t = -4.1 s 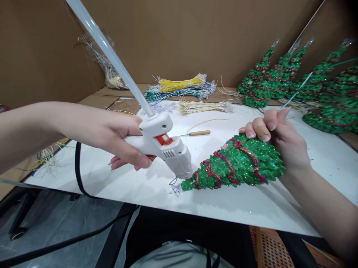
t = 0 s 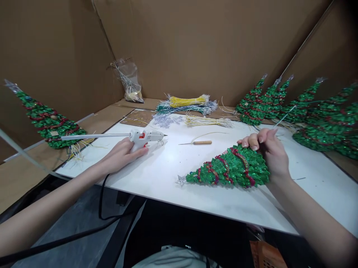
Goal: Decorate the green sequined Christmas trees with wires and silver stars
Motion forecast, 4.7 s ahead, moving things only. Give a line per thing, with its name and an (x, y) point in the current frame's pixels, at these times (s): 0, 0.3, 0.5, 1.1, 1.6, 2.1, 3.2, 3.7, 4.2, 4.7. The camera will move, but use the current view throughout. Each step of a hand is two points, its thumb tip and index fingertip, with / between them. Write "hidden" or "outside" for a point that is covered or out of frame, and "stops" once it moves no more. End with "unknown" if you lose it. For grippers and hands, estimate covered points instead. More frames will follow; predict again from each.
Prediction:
white hot glue gun: (142, 139) (133, 146) (132, 147) (136, 148) (140, 149) stops
thin white wire: (284, 118) (288, 118) (291, 119) (289, 118) (291, 119) (270, 116) (276, 119) stops
left hand: (148, 148)/(136, 154) (140, 157)/(121, 165) (138, 158)/(120, 167) (131, 165)/(129, 165) (115, 174)/(118, 169) (179, 199)/(195, 188) (186, 198)/(199, 186) (191, 189)/(197, 185) (189, 196)/(199, 185) (189, 196)/(200, 185)
right hand: (274, 126)/(262, 143) (277, 126)/(263, 144) (277, 127)/(264, 144) (277, 127)/(264, 144) (284, 126)/(265, 144) (271, 120)/(258, 141) (269, 124)/(261, 142) (270, 125)/(262, 142) (270, 123)/(262, 142) (273, 121)/(262, 143)

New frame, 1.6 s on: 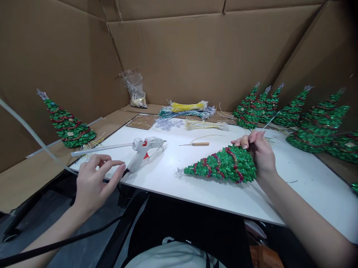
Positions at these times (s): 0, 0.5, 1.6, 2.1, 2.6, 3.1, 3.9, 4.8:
thin white wire: (271, 121) (254, 118) (260, 121) stops
left hand: (123, 168)/(124, 165) (178, 190)/(191, 179) (184, 190)/(195, 179) (188, 182)/(193, 178) (186, 188)/(195, 178) (186, 188)/(196, 178) (186, 188)/(196, 178) (187, 188)/(196, 175)
right hand: (265, 126)/(252, 142) (255, 121)/(246, 140) (256, 125)/(249, 141) (258, 127)/(250, 141) (257, 125)/(250, 141) (258, 123)/(250, 141) stops

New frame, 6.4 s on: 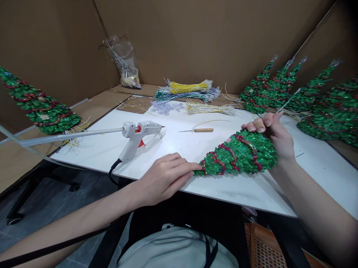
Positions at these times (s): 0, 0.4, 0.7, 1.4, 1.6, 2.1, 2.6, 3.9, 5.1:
wooden-handled awl: (200, 130) (200, 130) (200, 130) (209, 130) (209, 132) (188, 161) (198, 167) (199, 168) (195, 167)
thin white wire: (288, 100) (289, 100) (289, 100) (290, 100) (290, 100) (288, 99) (290, 100) (285, 95) (277, 83)
left hand: (190, 175)/(202, 170) (190, 167)/(199, 164) (199, 140)/(203, 137) (211, 131)/(205, 131) (205, 134)/(203, 134) (198, 168)/(195, 168) (198, 169)/(194, 169) (197, 168)/(190, 171) (195, 170)/(191, 175)
right hand: (275, 107)/(269, 127) (284, 104)/(269, 127) (286, 102)/(270, 127) (283, 105)/(267, 126) (282, 105)/(268, 126) (283, 103)/(267, 127) (290, 101)/(269, 127) (277, 102)/(268, 124) (266, 111)/(257, 133)

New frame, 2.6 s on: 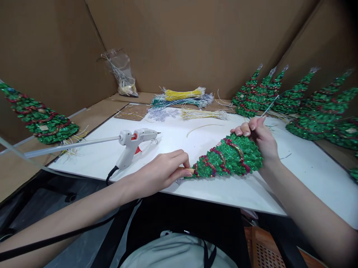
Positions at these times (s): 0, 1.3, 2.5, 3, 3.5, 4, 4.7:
wooden-handled awl: (188, 170) (189, 171) (185, 171) (184, 171) (185, 171) (153, 145) (155, 149)
thin white wire: (270, 106) (264, 102) (254, 93) (252, 95) (254, 94) stops
left hand: (191, 172)/(188, 173) (191, 172)/(184, 175) (189, 174)/(185, 179) (187, 166)/(189, 177) (189, 168)/(189, 177) (148, 119)/(159, 161) (164, 140)/(159, 169)
right hand: (269, 108)/(254, 131) (258, 108)/(252, 129) (247, 118)/(243, 137) stops

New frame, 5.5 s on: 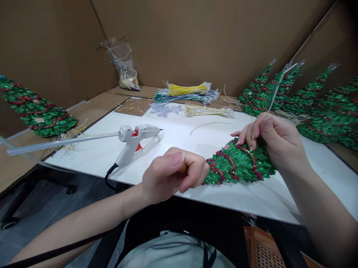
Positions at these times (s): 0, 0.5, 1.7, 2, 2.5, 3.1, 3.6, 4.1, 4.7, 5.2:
wooden-handled awl: (182, 170) (176, 154) (179, 149) (180, 149) (184, 150) (184, 150) (184, 149) (180, 146) (182, 145) (184, 145)
thin white wire: (276, 91) (271, 91) (267, 91) (268, 91) (248, 90) (233, 93) (236, 92) stops
left hand: (193, 152)/(179, 190) (174, 119)/(172, 169) (186, 116)/(175, 165) (188, 114)/(175, 163) (196, 119)/(178, 164) (193, 116)/(178, 164) (195, 116)/(178, 162) (186, 113)/(176, 160) (184, 107)/(177, 159) (187, 107)/(178, 158)
right hand: (264, 118)/(255, 138) (260, 117)/(252, 138) (259, 116)/(251, 138) (259, 117)/(251, 137) (248, 115)/(246, 137) (238, 114)/(240, 134) stops

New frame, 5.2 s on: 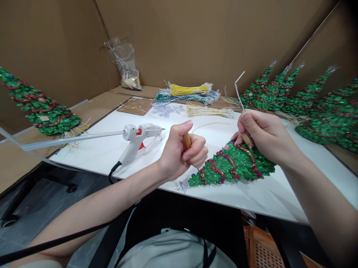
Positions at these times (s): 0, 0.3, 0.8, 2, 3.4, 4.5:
wooden-handled awl: (188, 143) (189, 143) (189, 143) (185, 142) (180, 154) (181, 179)
left hand: (192, 107)/(182, 156) (195, 107)/(183, 156) (192, 106)/(183, 155) (191, 111)/(179, 155) (177, 126)/(173, 169) (191, 177)/(175, 198)

